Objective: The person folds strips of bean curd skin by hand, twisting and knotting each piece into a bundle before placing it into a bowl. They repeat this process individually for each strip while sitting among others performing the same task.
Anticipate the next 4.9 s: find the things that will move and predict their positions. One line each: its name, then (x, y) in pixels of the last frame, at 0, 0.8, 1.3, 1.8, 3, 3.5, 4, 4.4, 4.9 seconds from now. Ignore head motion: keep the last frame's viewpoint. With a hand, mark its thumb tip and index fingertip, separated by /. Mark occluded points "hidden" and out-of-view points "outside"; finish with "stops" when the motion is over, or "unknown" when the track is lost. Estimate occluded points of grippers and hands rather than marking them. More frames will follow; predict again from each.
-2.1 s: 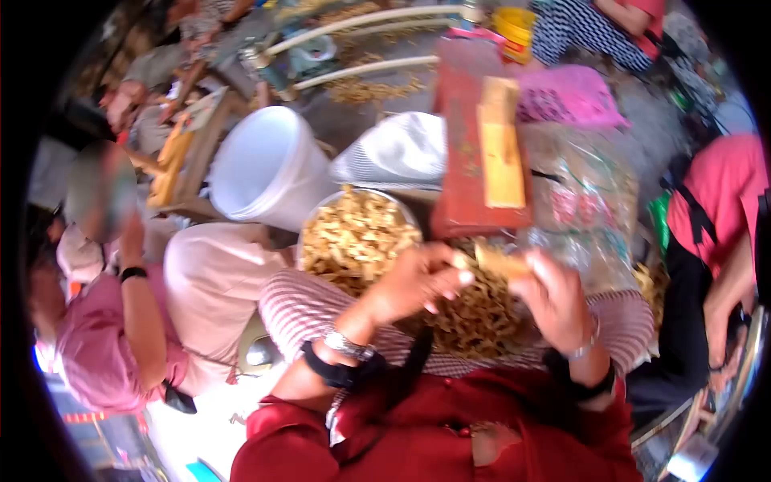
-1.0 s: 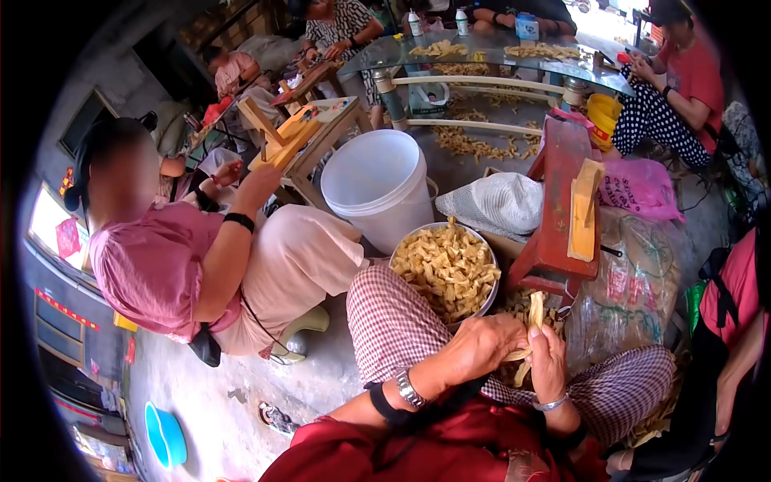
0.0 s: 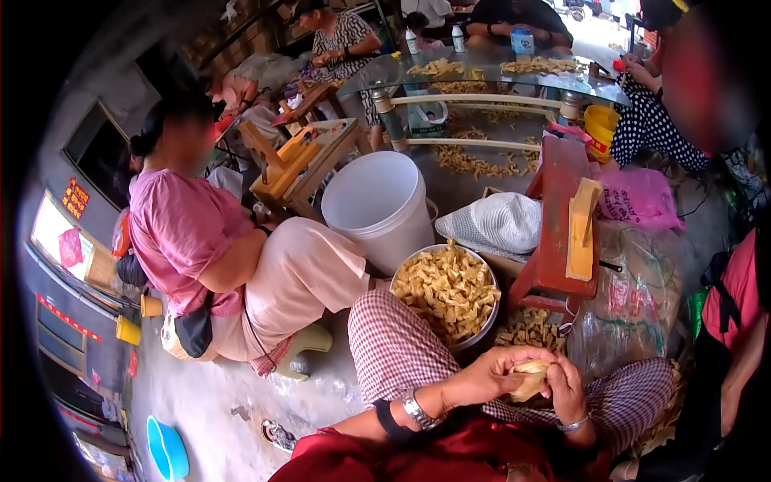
yellow bean curd skin strip: (529, 378) (527, 394) (537, 374) (534, 365) (596, 234) (615, 243) (528, 360) (520, 350) (519, 355)
left hand: (533, 380)/(555, 357) (544, 360)/(559, 385) (516, 332)/(532, 357) (508, 311)/(532, 329) (580, 217)/(580, 225) (570, 231)/(562, 244) (536, 339)/(545, 357) (514, 331)/(523, 353) (519, 353)/(514, 367)
right hand: (552, 364)/(539, 366) (570, 380)/(551, 358) (561, 388)/(556, 381) (549, 384)/(548, 397) (621, 247)/(628, 253) (621, 259)/(621, 265) (493, 393)/(499, 390) (530, 373)/(512, 378) (528, 357)/(530, 350)

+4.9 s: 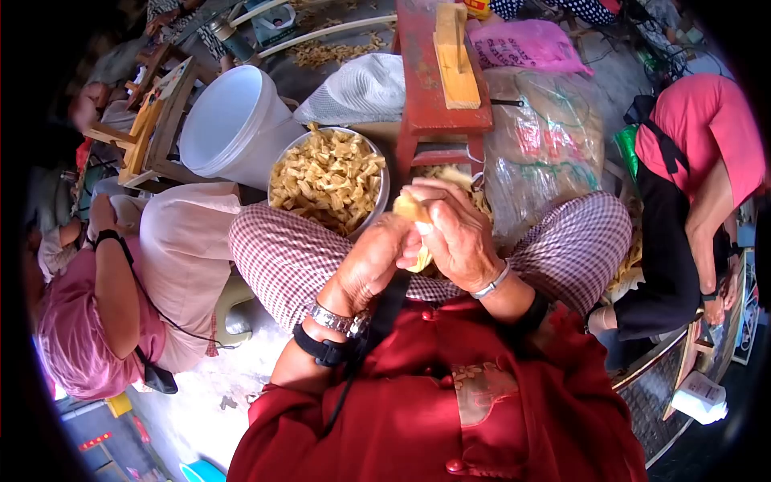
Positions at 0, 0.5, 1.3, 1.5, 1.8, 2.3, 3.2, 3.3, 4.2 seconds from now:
yellow bean curd skin strip: (413, 217) (417, 219) (428, 226) (420, 225) (436, 232) (434, 229) (441, 266) (442, 269) (444, 203)
left hand: (415, 215)/(414, 235) (417, 227)/(412, 219) (445, 235)/(437, 190) (432, 218)/(434, 197) (382, 192)/(425, 206) (417, 208)/(428, 214) (433, 239)/(451, 242) (446, 245)/(466, 259) (436, 214)/(451, 201)
right hand: (425, 217)/(424, 206) (421, 231)/(422, 218) (448, 213)/(435, 220) (436, 213)/(432, 207) (473, 214)/(462, 214) (466, 237)/(472, 233) (485, 252)/(489, 239) (483, 254)/(487, 241) (446, 207)/(437, 196)

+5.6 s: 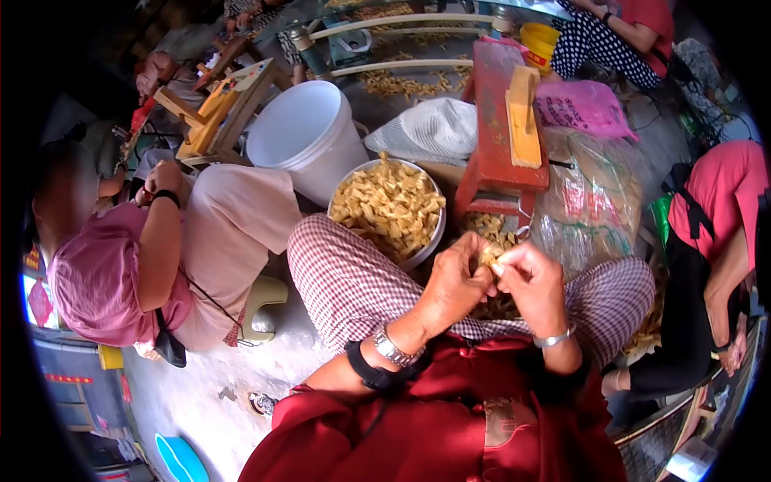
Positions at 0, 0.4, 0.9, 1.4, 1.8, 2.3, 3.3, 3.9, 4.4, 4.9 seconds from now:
yellow bean curd skin strip: (492, 258) (496, 260) (491, 248) (500, 266) (512, 258) (515, 264) (530, 224) (543, 110) (557, 200) hidden
left hand: (485, 266)/(490, 256) (489, 265)/(491, 255) (484, 252)/(488, 246) (493, 270)/(507, 263) (493, 269)/(505, 248) (486, 256)/(495, 247) (505, 224)/(505, 217) (526, 103)/(523, 104) (504, 201)/(505, 197) (488, 236)/(490, 227)
right hand: (500, 266)/(503, 255) (497, 262)/(504, 253) (524, 247)/(509, 241) (513, 253)/(501, 260) (540, 245)/(529, 247) (501, 262)/(490, 272) (549, 212)/(544, 210) (554, 108)/(556, 112) (556, 200)/(556, 206) (564, 286)/(563, 288)

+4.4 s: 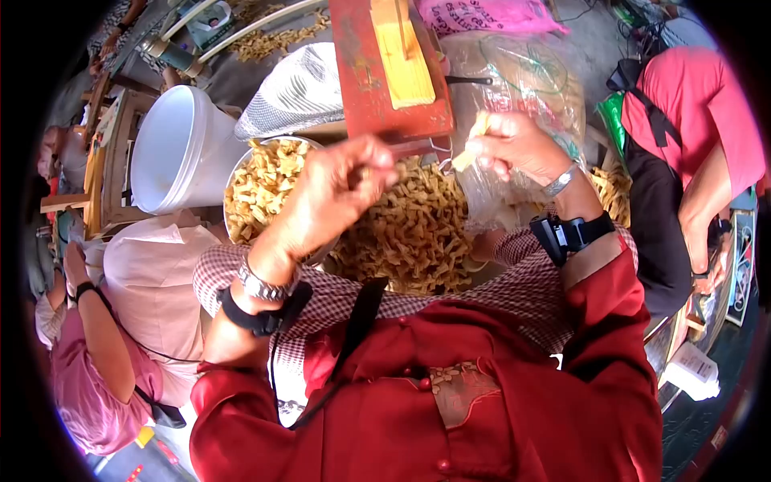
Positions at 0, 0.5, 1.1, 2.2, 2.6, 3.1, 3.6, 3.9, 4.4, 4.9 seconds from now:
long yellow bean curd skin strip: hidden hidden hidden hidden (533, 214) (481, 228) (448, 238) (489, 204) (554, 178) (535, 191)
left hand: (387, 176)/(386, 171) (391, 206)/(392, 193) (384, 203)/(389, 180) (394, 217)/(396, 197) (401, 226)/(403, 206) (423, 225)/(446, 233) (427, 297)/(411, 306) (359, 247)/(357, 270) (346, 238)/(344, 257) (410, 239)/(415, 238)
right hand: (469, 143)/(471, 149) (509, 217)/(509, 218) (495, 197)/(492, 183) (464, 205)/(463, 211) (471, 195)/(470, 197) (353, 280)/(336, 267) (502, 193)/(454, 197) (601, 164)/(585, 162) (715, 144)/(705, 135) (713, 133)/(678, 115)

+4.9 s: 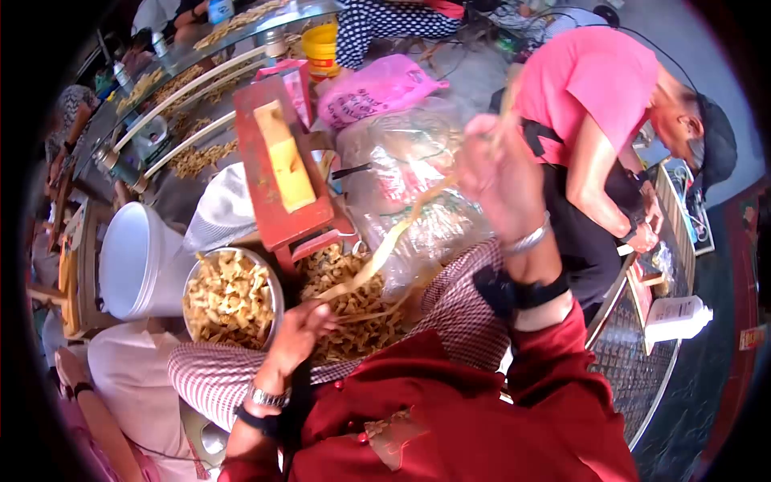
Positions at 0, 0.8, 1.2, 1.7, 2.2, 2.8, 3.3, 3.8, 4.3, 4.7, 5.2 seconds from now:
long yellow bean curd skin strip: (392, 241) (338, 290) (324, 325) (316, 324) (319, 315) (322, 298) (315, 298) (285, 252) (298, 151) (288, 276) (318, 287)
left hand: (327, 309)/(334, 309) (328, 312)/(341, 319) (320, 313)/(315, 307) (317, 322)/(321, 289) (316, 300)/(329, 280) (252, 279)/(297, 284) (297, 287)/(309, 297) (245, 239)/(252, 245) (265, 150)/(269, 163) (302, 284)/(301, 293) (287, 284)/(292, 296)
right hand: (516, 117)/(473, 127) (338, 275)/(326, 268) (331, 319)/(336, 311) (331, 304)/(327, 309) (328, 291)/(328, 282) (360, 292)/(365, 295) (338, 302)/(341, 298) (315, 251)/(326, 256) (317, 149)/(319, 147) (307, 269)/(307, 270) (323, 277)/(313, 268)

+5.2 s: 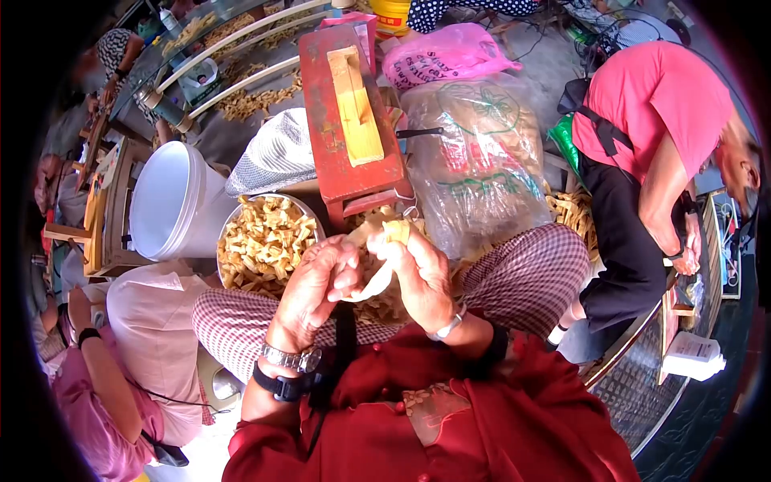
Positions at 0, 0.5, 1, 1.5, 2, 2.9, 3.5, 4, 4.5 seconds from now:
long yellow bean curd skin strip: (383, 253) (369, 293) (391, 289) (391, 287) (390, 251) (372, 105) (377, 195) (365, 253) (351, 283)
left hand: (346, 244)/(350, 259) (364, 284)/(355, 279) (396, 300)/(400, 269) (379, 269)/(401, 271) (331, 221)/(377, 230) (315, 102)/(324, 105) (338, 204)/(337, 218) (329, 248)/(340, 259) (352, 284)/(341, 282)
right hand: (393, 244)/(380, 232) (368, 271)/(366, 276) (404, 264)/(390, 253) (403, 254)/(393, 243) (424, 250)/(425, 258) (399, 104)/(407, 113) (388, 203)/(398, 205) (369, 264)/(351, 263) (359, 270)/(354, 288)

